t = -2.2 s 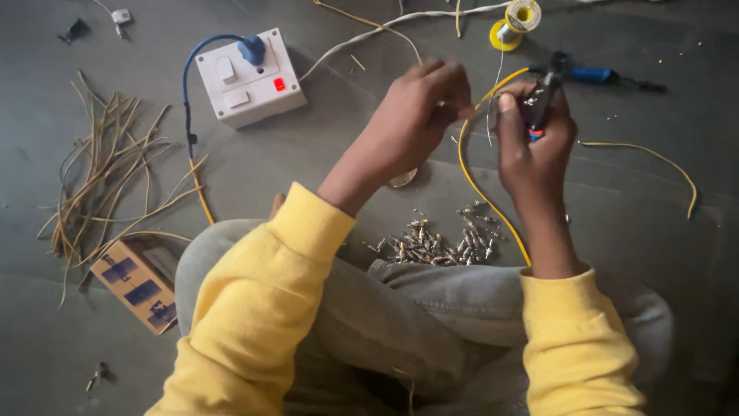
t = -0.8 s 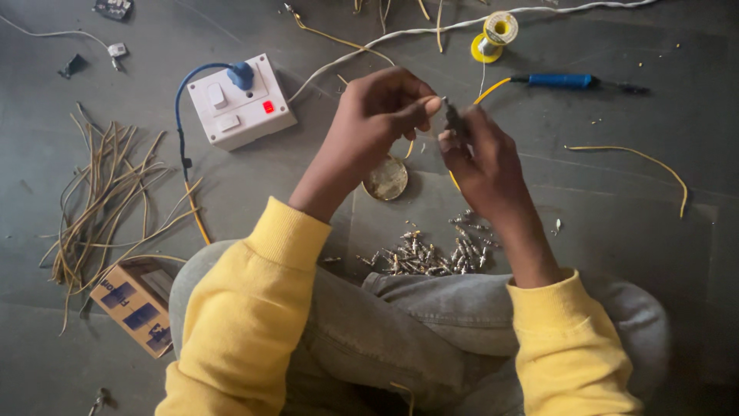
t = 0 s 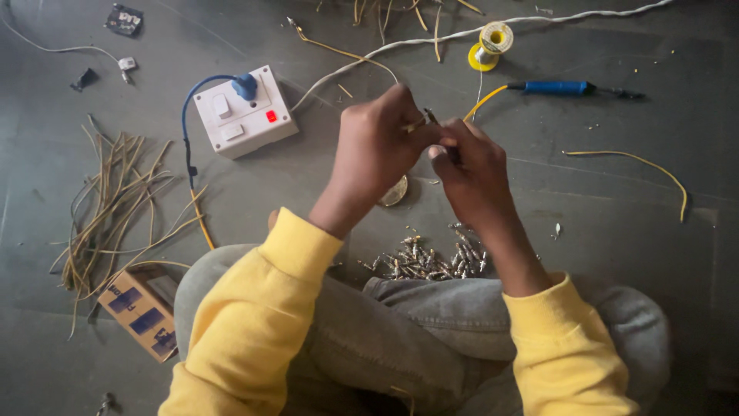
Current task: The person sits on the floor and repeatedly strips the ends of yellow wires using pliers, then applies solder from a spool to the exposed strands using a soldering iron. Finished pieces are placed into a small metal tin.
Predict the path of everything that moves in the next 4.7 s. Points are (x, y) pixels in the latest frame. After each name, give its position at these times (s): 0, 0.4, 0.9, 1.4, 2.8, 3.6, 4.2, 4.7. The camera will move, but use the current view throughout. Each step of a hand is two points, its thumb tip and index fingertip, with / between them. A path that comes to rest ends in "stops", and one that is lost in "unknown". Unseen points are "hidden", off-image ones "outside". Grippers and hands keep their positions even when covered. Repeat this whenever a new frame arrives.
wire stripper pliers with red and blue handles: (439, 133) (479, 126) (468, 125) (456, 132) (454, 134) (423, 167) (422, 196) (422, 196)
small round metal tin: (393, 190) (393, 190) (393, 190) (393, 190) (393, 190) (393, 190) (411, 150) (434, 117)
short yellow wire: (413, 125) (438, 109) (413, 106) (431, 112) (424, 116) (400, 97) (370, 98) (408, 121)
left hand: (443, 124)/(405, 122) (434, 112)/(431, 112) (427, 104)/(426, 104) (435, 121)/(433, 111) (432, 121)/(426, 113) (424, 106)/(400, 100) (357, 54)/(354, 39) (399, 122)/(402, 120)
right hand: (434, 149)/(440, 137) (446, 129)/(436, 130) (450, 129)/(454, 126) (440, 150)/(445, 117) (445, 153)/(446, 123) (406, 178)/(426, 141) (398, 173)/(431, 109) (413, 145)/(467, 83)

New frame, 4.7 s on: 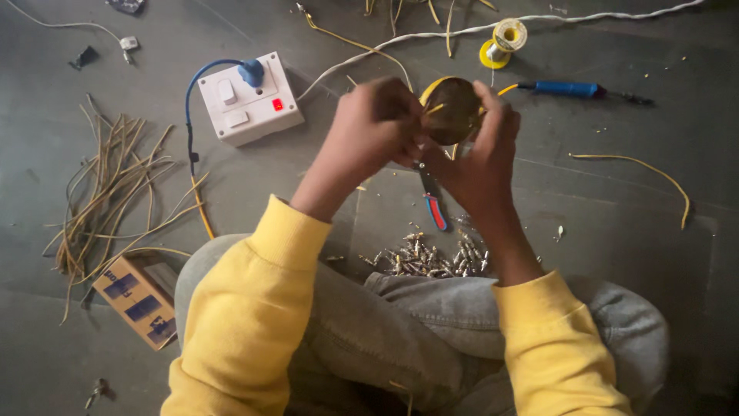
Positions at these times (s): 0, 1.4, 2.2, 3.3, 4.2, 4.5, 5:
small round metal tin: (450, 110) (431, 119) (443, 115) (404, 163) stops
short yellow wire: (420, 116) (391, 105) (407, 97) (434, 95) (439, 103) (441, 104) (442, 97)
left hand: (411, 116)/(414, 114) (416, 101)/(402, 99) (424, 94)/(405, 93) (440, 95)/(431, 100) stops
right hand: (423, 141)/(481, 81) (419, 142)/(449, 93) (422, 143)/(469, 85) (443, 118)/(465, 98) (468, 113)/(473, 103) (473, 127)/(475, 95) (468, 125)/(462, 99)

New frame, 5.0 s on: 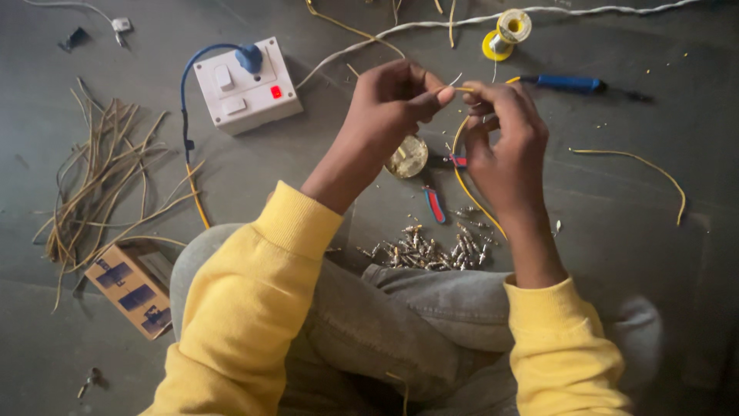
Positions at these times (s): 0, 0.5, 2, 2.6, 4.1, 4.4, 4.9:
small round metal tin: (406, 156) (407, 139) (442, 47) (436, 63) (476, 127) (465, 135) (467, 139)
short yellow wire: (448, 89) (383, 79) (404, 79) (399, 49) (444, 123) (440, 121) (406, 90)
left hand: (448, 93)/(434, 96) (382, 76)/(369, 80) (401, 91)/(395, 84) (403, 53)/(389, 55) (451, 124)/(444, 125) (448, 123)/(443, 123) (451, 129)/(446, 120)
right hand: (474, 120)/(469, 92) (401, 169)/(425, 105) (521, 112)/(507, 138) (428, 75)/(475, 25) (443, 146)/(505, 98) (442, 157)/(490, 108) (442, 159)/(486, 109)

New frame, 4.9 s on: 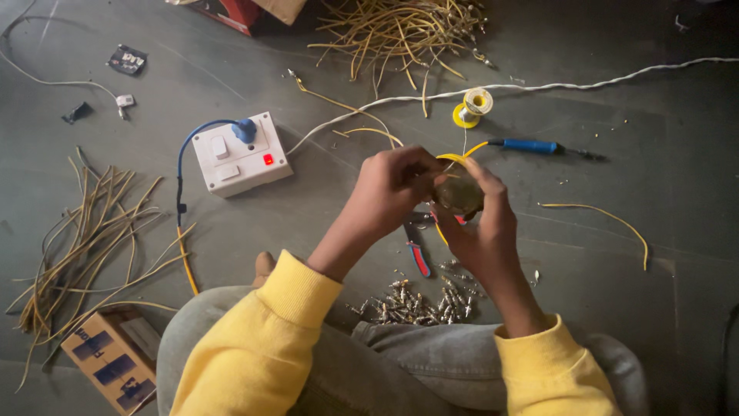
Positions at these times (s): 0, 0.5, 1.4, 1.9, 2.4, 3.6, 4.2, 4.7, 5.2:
small round metal tin: (457, 188) (415, 211) (413, 200) stops
short yellow wire: (398, 144) (430, 156) (589, 217) (588, 235) stops
yellow wire with metal connector: (346, 107) (346, 107) (346, 107) (346, 107) (346, 107) (372, 126) (402, 86) hidden hidden
left hand: (442, 179)/(437, 171) (428, 160)/(422, 160) (314, 85)/(311, 92) unknown
right hand: (434, 206)/(472, 162) (404, 224)/(428, 176) (594, 202)/(585, 202) (493, 196)/(491, 193) (467, 195)/(465, 192) (386, 141)/(393, 121) (386, 82)/(387, 85) (425, 164)/(425, 149) (441, 231)/(454, 221)

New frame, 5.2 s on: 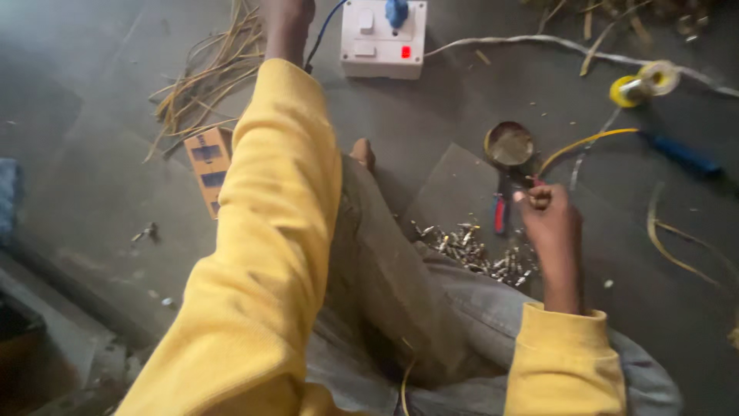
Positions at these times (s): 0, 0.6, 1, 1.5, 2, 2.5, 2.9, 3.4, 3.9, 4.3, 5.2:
wire stripper pliers with red and blue handles: (508, 194) (503, 182) (470, 175) (585, 143) (597, 139) (559, 141) (562, 137) (562, 142) stops
short yellow wire: hidden hidden hidden (553, 87) (564, 108) (566, 100) (570, 99) (570, 97) (571, 84) (575, 87) (573, 93)
right hand: (520, 195)/(538, 191) (496, 196)/(519, 174) (473, 185)/(478, 163) (550, 138)/(548, 140) (559, 131)/(557, 132) (539, 141)/(548, 144) (541, 137)/(548, 144) (541, 137)/(550, 144) (544, 136)/(553, 146) stops

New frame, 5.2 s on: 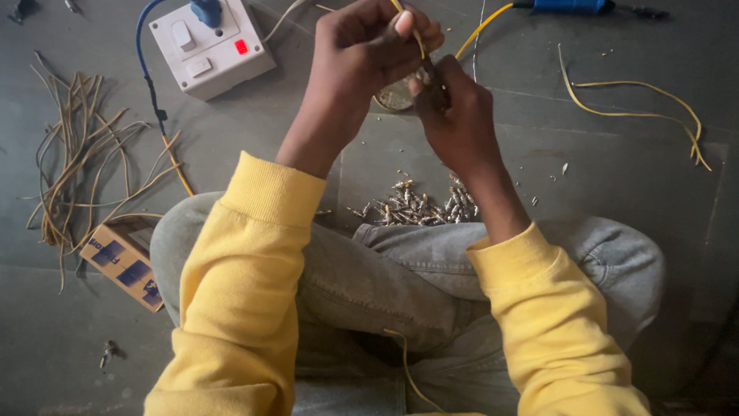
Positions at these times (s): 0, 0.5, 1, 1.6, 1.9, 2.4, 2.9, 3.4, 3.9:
wire stripper pliers with red and blue handles: (434, 86) (433, 85) (436, 89) (437, 86) (436, 88) (494, 61) (510, 52) (457, 76) (446, 78)
short yellow wire: (411, 28) (415, 33) (414, 33) (415, 35) (413, 32) (406, 17) (440, 63) (439, 62) (431, 60)
left hand: (407, 14)/(417, 28) (414, 23)/(423, 35) (412, 23)/(421, 34) (415, 33)/(432, 37) (417, 35)/(433, 39) (411, 31)/(427, 26) (428, 62)/(425, 29) (428, 61)/(430, 56) (418, 64)/(423, 50)
right hand: (415, 83)/(434, 85) (413, 83)/(436, 89) (414, 83)/(435, 87) (413, 82)/(436, 87) (413, 82)/(435, 87) (452, 63)/(446, 58) (470, 57)/(470, 50) (440, 92)/(440, 58) (428, 103)/(432, 48)

